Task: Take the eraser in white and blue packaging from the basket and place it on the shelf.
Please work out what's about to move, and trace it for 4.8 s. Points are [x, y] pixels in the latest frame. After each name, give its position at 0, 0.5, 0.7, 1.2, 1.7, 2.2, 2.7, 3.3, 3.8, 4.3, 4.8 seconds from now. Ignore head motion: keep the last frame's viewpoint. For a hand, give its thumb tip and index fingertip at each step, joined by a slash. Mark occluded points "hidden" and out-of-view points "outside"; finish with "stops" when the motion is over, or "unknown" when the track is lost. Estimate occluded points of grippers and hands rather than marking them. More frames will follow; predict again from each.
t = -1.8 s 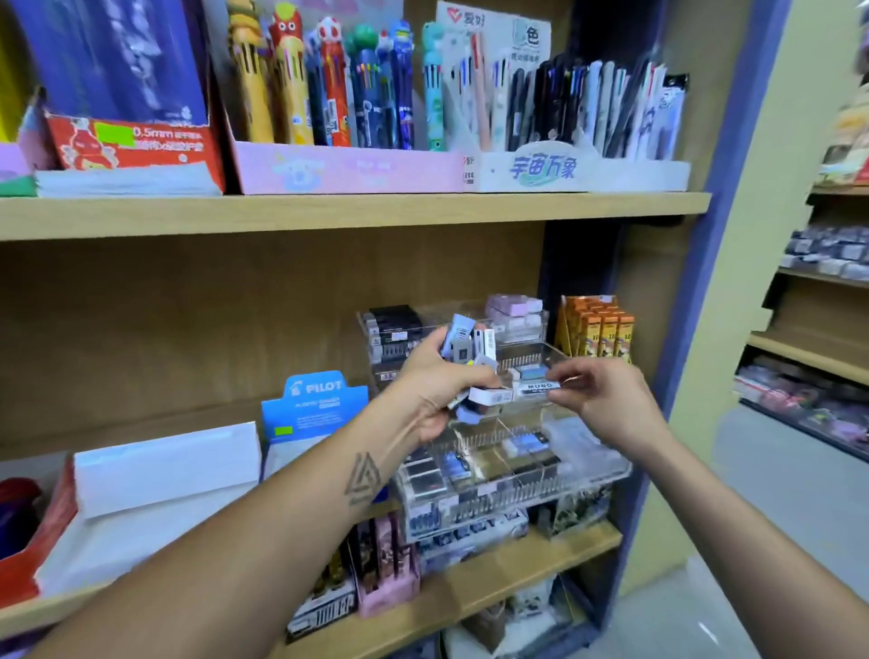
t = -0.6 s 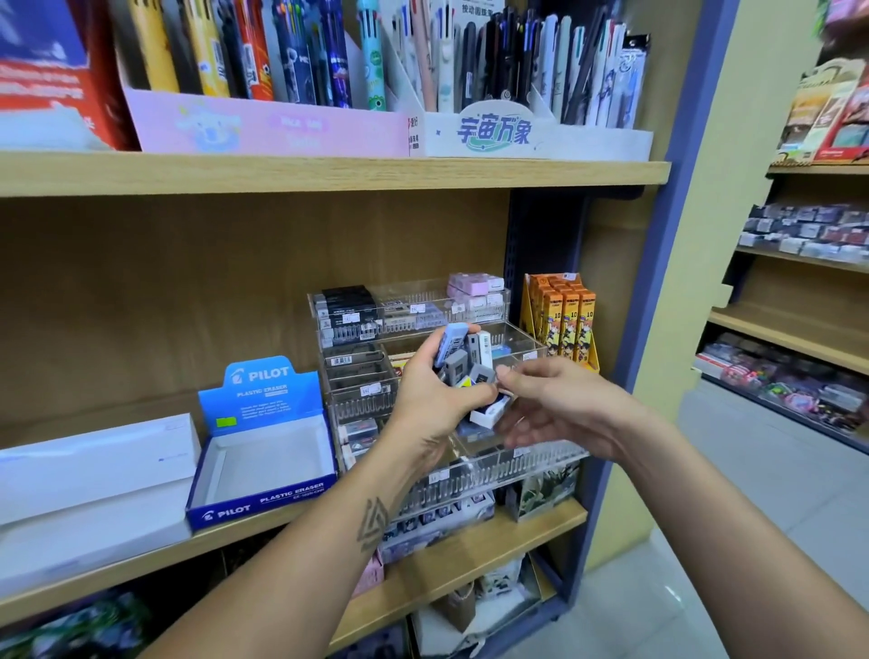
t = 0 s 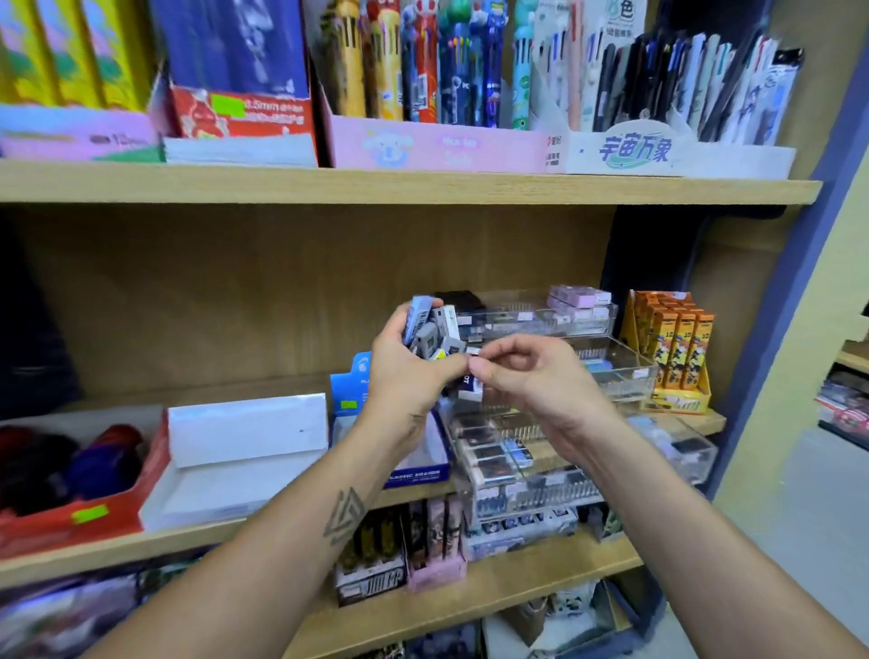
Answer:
handful of assorted erasers: [434, 333] [293, 365] [281, 394] [257, 420] [266, 417] [255, 425] [253, 425] [184, 401] [94, 389] [132, 410] [158, 423]
navy and white Pilot eraser: [470, 379] [381, 410] [359, 429] stops
plain white eraser: [448, 326] [312, 354] [296, 380] [273, 403] [286, 400] [282, 418] [306, 421] [276, 437] hidden hidden hidden
light blue eraser: [418, 317] [277, 346] [264, 373] [240, 399] [248, 395] [246, 397] [243, 395] [168, 371] [69, 358] [113, 378] [138, 389]
left hand: [472, 364]/[450, 311] [326, 393]/[310, 347] [313, 417]/[298, 372] [294, 438]/[275, 392] [299, 436]/[286, 390] [286, 442]/[286, 395] [284, 436]/[282, 395] [226, 422]/[211, 372] [143, 410]/[129, 357] [181, 435]/[169, 377] [191, 431]/[199, 384]
right hand: [469, 374]/[482, 363] [377, 425]/[368, 403] [369, 430]/[353, 417] [356, 425]/[350, 421] [330, 403]/[319, 388] [290, 404]/[287, 397] [314, 403]/[309, 400] [277, 440]/[288, 414] [225, 473]/[216, 468] [196, 481]/[192, 484] [207, 523]/[214, 512]

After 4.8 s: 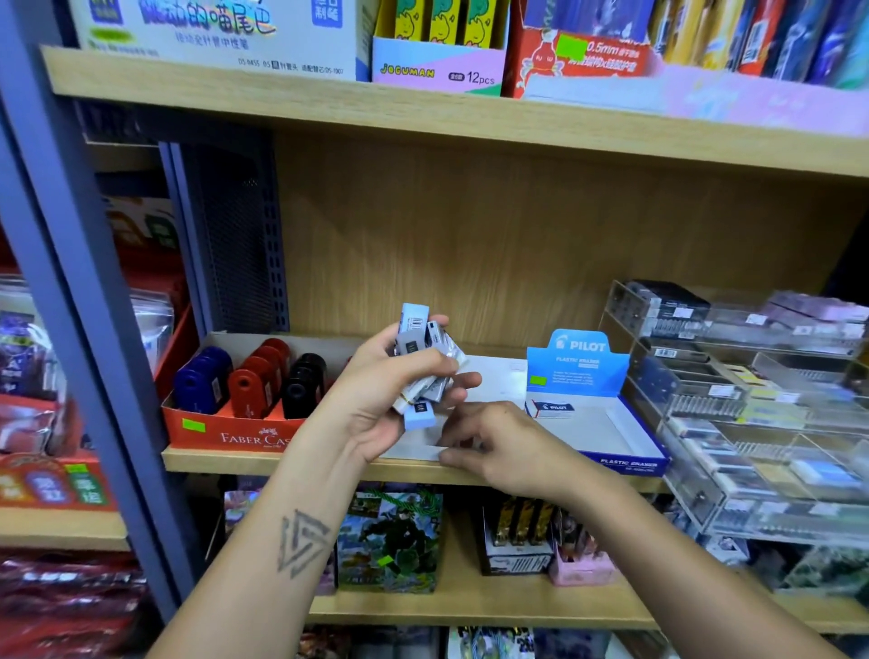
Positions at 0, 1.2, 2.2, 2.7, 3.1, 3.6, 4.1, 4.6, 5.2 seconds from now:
handful of assorted erasers: [425, 360] [494, 375] [857, 424] outside [864, 434] [825, 356] [713, 263] [704, 276] [715, 275]
white and blue eraser: hidden [561, 366] outside outside outside outside stops
grey wrapped eraser: hidden hidden hidden hidden hidden outside [776, 282] hidden hidden
light blue eraser: [413, 325] [484, 332] [855, 385] outside [854, 391] [820, 306] [711, 216] [703, 233] [711, 231]
light blue eraser: hidden hidden hidden hidden hidden hidden [707, 283] [699, 303] [705, 293]
white eraser with yellow label: hidden hidden hidden hidden hidden [826, 370] [717, 260] [710, 281] [717, 271]
left hand: [459, 373]/[457, 331] [526, 376]/[523, 348] outside outside outside outside/[856, 339] [749, 249]/[746, 250] [742, 269]/[738, 269] [753, 263]/[757, 263]
right hand: [439, 462]/[436, 454] [568, 386]/[559, 360] outside outside outside outside [770, 285]/[793, 287] [771, 308]/[756, 298] [752, 278]/[733, 264]

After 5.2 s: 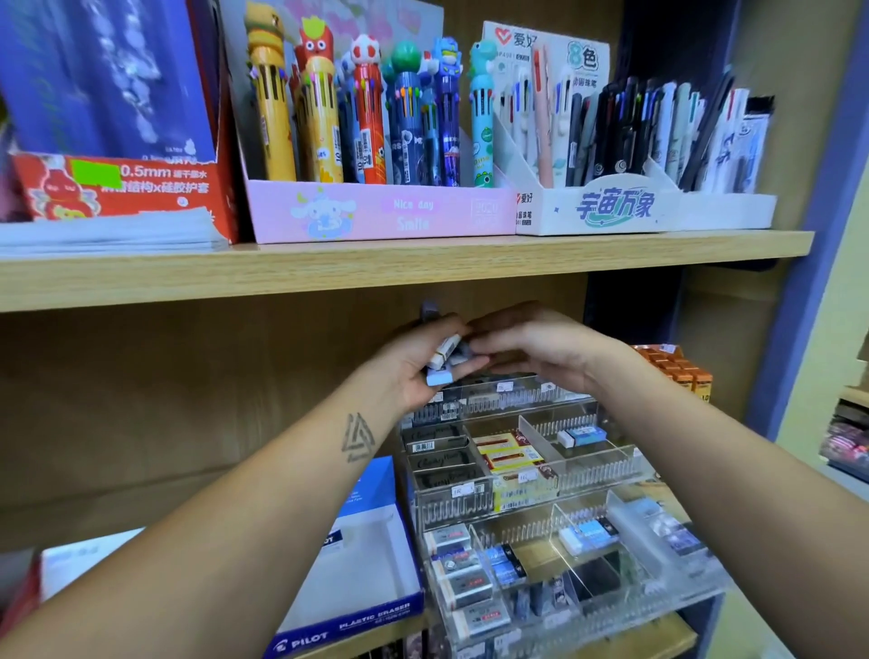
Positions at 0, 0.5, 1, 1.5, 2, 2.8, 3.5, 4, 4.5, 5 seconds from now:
handful of assorted erasers: [444, 356] [432, 364] [434, 357] [442, 376] [437, 425] [427, 390] [427, 403] [429, 395] [416, 364] [426, 366]
grey wrapped eraser: [462, 352] [482, 352] hidden hidden hidden hidden hidden hidden hidden hidden
light blue eraser: [429, 312] [424, 315] [421, 306] [446, 322] [497, 368] hidden hidden hidden hidden hidden
light blue eraser: [439, 376] [426, 386] [430, 381] [429, 401] [428, 443] [421, 411] [424, 426] [439, 425] [493, 360] [495, 368]
white eraser with yellow label: [444, 352] [434, 360] [437, 354] [442, 374] [437, 418] [428, 383] [426, 397] [432, 387] [420, 364] [437, 364]
left hand: [475, 338]/[474, 340] [472, 348]/[469, 350] [473, 338]/[467, 335] [484, 367]/[479, 365] [485, 402]/[493, 402] [464, 367]/[461, 371] [463, 375]/[458, 386] [433, 348]/[433, 368] [424, 323]/[416, 340] [443, 344]/[435, 342]
right hand: [473, 356]/[461, 340] [501, 360]/[493, 336] [530, 358]/[503, 365] [496, 352]/[474, 338] [512, 375]/[506, 349] [527, 366]/[526, 367] [518, 367]/[509, 367] [432, 450]/[446, 419] [505, 378]/[499, 356] [513, 363]/[500, 358]

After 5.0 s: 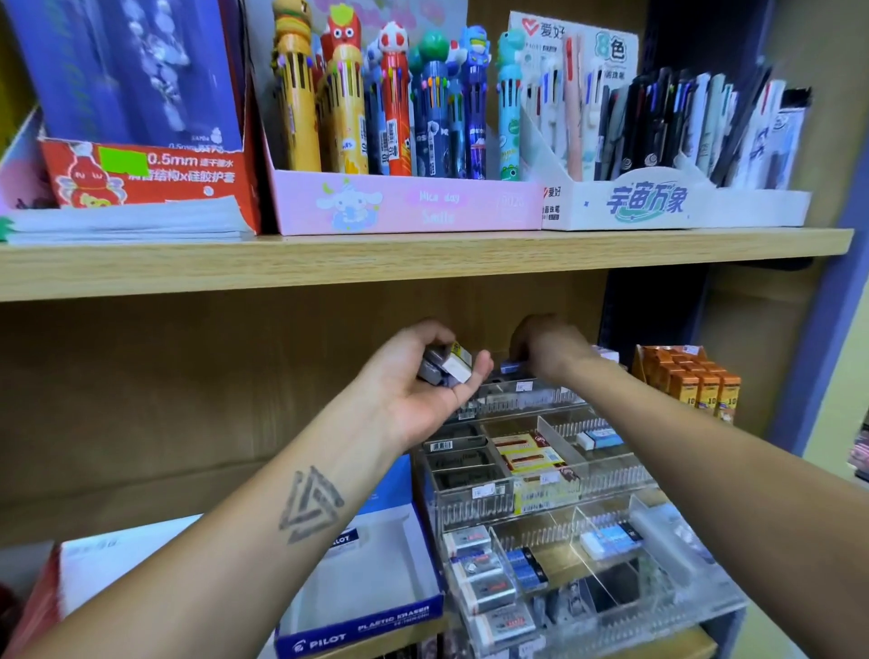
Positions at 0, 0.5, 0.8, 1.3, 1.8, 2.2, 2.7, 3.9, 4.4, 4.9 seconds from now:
handful of assorted erasers: [447, 364] [455, 381] [462, 404] [494, 421] [474, 419] [486, 429] [490, 441] [505, 440] [482, 422] [455, 400]
white eraser with yellow label: [458, 363] [470, 378] [493, 408] [550, 422] [575, 421] [585, 419] [573, 412] hidden [581, 447] [581, 447]
grey wrapped eraser: hidden hidden hidden hidden [459, 404] [473, 414] [477, 446] [491, 431] [550, 372] [485, 367]
grey wrapped eraser: hidden hidden hidden hidden [488, 424] [502, 428] [505, 437] [524, 437] [492, 429] [461, 399]
left hand: [465, 342]/[456, 340] [474, 378]/[475, 356] [494, 410]/[500, 387] [526, 435]/[523, 407] [488, 428]/[488, 379] [511, 448]/[510, 407] [510, 448]/[515, 423] [522, 465]/[522, 440] [516, 428]/[524, 418] [469, 403]/[481, 390]
right hand: [531, 363]/[518, 358] [501, 365]/[488, 355] [504, 420]/[482, 378] [561, 441]/[549, 406] [583, 434]/[574, 402] [595, 434]/[589, 402] [585, 424]/[574, 392] [575, 416]/[543, 402] [547, 380]/[560, 366] [488, 368]/[490, 360]

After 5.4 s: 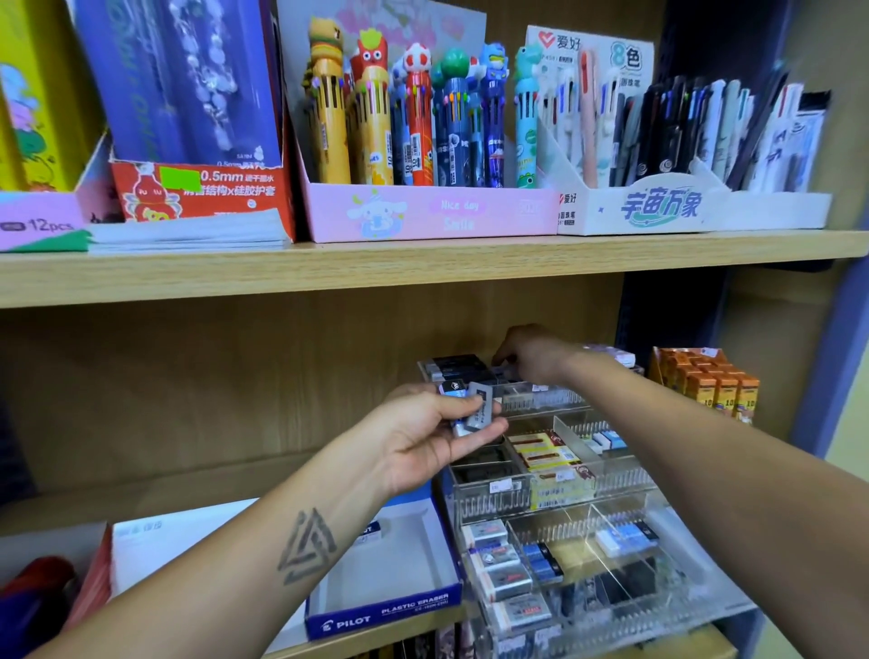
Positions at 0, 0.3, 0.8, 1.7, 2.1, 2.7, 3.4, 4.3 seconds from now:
blue, white and black eraser: [454, 393] [451, 391] [457, 385] [469, 415] [583, 481] [643, 554] [635, 556] hidden
left hand: [487, 414]/[489, 402] [484, 413]/[488, 400] [488, 399]/[493, 395] [472, 430]/[469, 405] [583, 486]/[553, 452] [641, 615]/[631, 621] [644, 622]/[597, 604] outside
right hand: [508, 367]/[494, 358] [517, 364]/[507, 366] [513, 412]/[492, 390] [527, 357]/[506, 356] [610, 495]/[578, 470] [674, 558]/[647, 543] [654, 559]/[639, 549] outside

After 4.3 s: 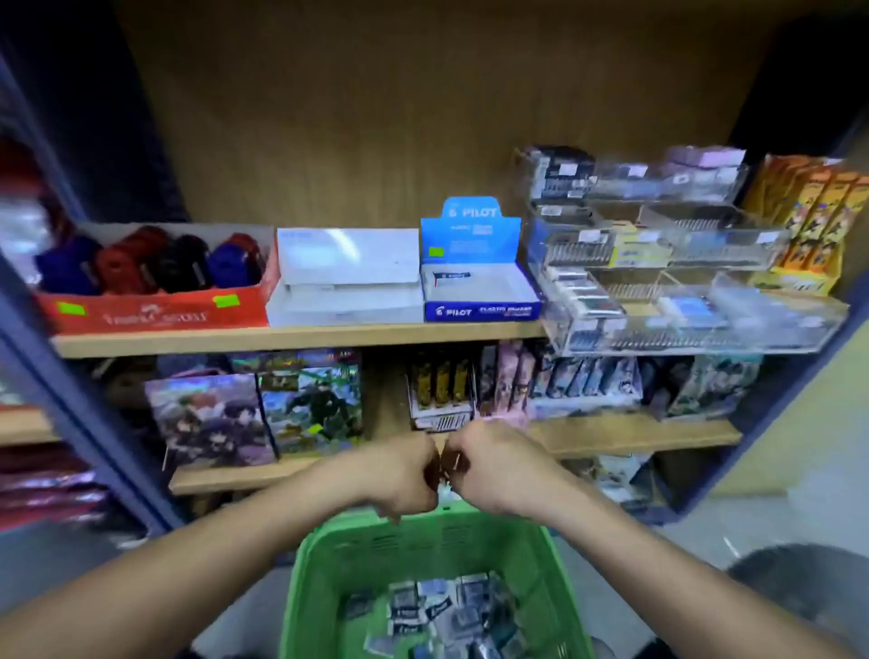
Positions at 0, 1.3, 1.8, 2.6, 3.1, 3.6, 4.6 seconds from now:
handful of white and blue erasers: hidden outside [433, 657] [425, 652] [424, 618] [425, 616] [435, 520]
white eraser in blue sleeve: hidden hidden hidden hidden [451, 606] [453, 600] [471, 499]
left hand: [418, 500]/[413, 509] outside/[375, 650] outside/[417, 640] outside outside/[427, 623] [443, 599]/[428, 599] [466, 517]/[458, 496]
right hand: [462, 485]/[454, 484] outside/[465, 619] outside/[447, 621] outside/[418, 625] [435, 653]/[424, 595] [445, 634]/[435, 600] [462, 519]/[458, 495]

